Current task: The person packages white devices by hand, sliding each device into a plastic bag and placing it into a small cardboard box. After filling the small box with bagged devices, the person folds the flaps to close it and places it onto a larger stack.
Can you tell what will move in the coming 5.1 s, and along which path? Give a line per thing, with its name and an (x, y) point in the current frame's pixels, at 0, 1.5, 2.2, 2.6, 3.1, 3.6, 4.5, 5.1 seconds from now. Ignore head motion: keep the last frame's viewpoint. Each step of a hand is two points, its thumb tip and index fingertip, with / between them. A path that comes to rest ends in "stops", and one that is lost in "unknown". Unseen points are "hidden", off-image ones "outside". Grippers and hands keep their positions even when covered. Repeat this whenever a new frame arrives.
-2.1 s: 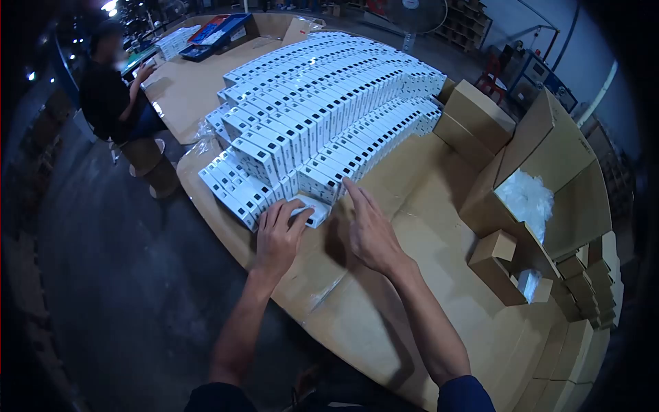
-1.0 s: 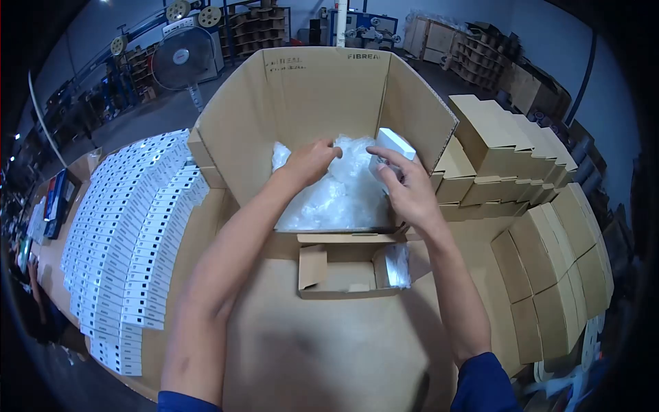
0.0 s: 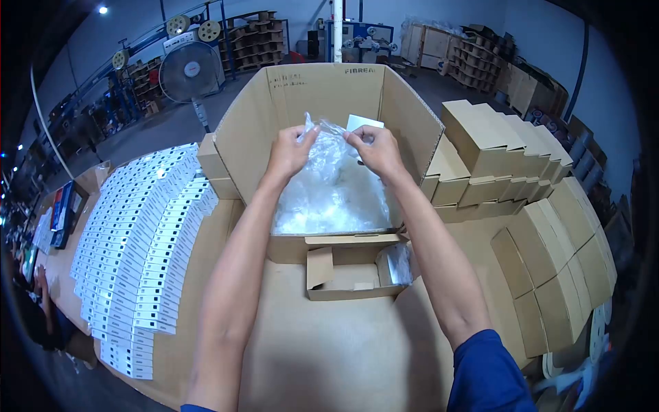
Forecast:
small white device box: (364, 132) (387, 377) (399, 362) (415, 374) (347, 394) (340, 376) (337, 391) (338, 387)
clear plastic bag: (326, 152) (351, 406) (334, 378) (351, 384) (346, 391) (343, 395) (337, 390) (336, 385)
left hand: (319, 128)/(316, 137) (339, 380)/(327, 377) (353, 390)/(336, 367) (355, 395)/(342, 376) (354, 396)/(342, 372) (318, 378)/(332, 366) (303, 381)/(318, 356) (312, 373)/(327, 370)
right hand: (342, 138)/(350, 145) (375, 393)/(373, 390) (392, 378)/(387, 368) (420, 376)/(430, 375) (376, 397)/(356, 386) (362, 392)/(362, 355) (364, 376)/(369, 378) (356, 398)/(354, 388)

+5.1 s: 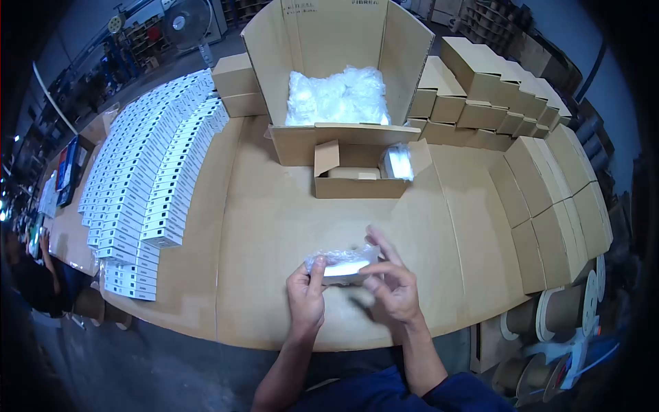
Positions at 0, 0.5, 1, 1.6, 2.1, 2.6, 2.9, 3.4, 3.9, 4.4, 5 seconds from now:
small white device box: (343, 268) (346, 274) (340, 263) (392, 149) (390, 160) (388, 161) stops
clear plastic bag: (341, 265) (346, 274) (337, 265) (391, 146) (391, 158) (388, 159) stops
small white device box: (161, 239) (161, 239) (161, 239) (161, 239) (161, 239) (161, 239) (161, 239) (162, 238) (177, 235) (356, 88) (380, 70)
left hand: (317, 258)/(332, 258) (313, 259)/(321, 247) (335, 267)/(338, 255) (314, 213)/(318, 178) (316, 217)/(319, 177) (275, 236)/(268, 223) (177, 255)/(162, 239) (162, 253)/(156, 239) (180, 258)/(173, 248) (299, 117)/(298, 106) (326, 63)/(325, 66)
right hand: (362, 282)/(359, 268) (356, 287)/(354, 266) (366, 274)/(361, 257) (400, 171)/(406, 163) (385, 169)/(391, 167) (381, 179)/(382, 161) (241, 237)/(221, 217) (186, 228)/(162, 220) (195, 233)/(186, 208) (357, 99)/(344, 93) (355, 80)/(370, 63)

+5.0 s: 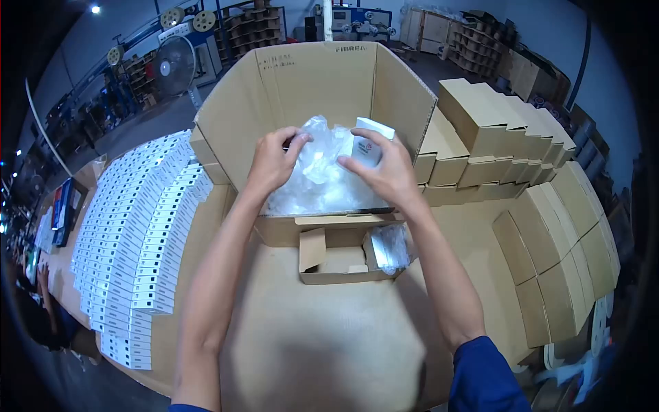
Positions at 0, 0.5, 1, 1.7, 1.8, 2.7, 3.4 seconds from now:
small white device box: (370, 144) (367, 210) (355, 349) (361, 355) (360, 356) (369, 354) (344, 364)
clear plastic bag: (321, 149) (327, 263) (325, 358) (343, 380) (343, 378) (325, 361) (340, 378)
left hand: (305, 138)/(306, 139) (281, 266)/(290, 266) (262, 345)/(275, 345) (336, 370)/(334, 369) (334, 368)/(330, 365) (315, 380)/(290, 333) (344, 387)/(323, 358)
right hand: (340, 162)/(357, 134) (372, 218)/(360, 228) (340, 371)/(339, 365) (347, 374)/(351, 370) (348, 373)/(352, 368) (358, 374)/(361, 373) (368, 375)/(400, 360)

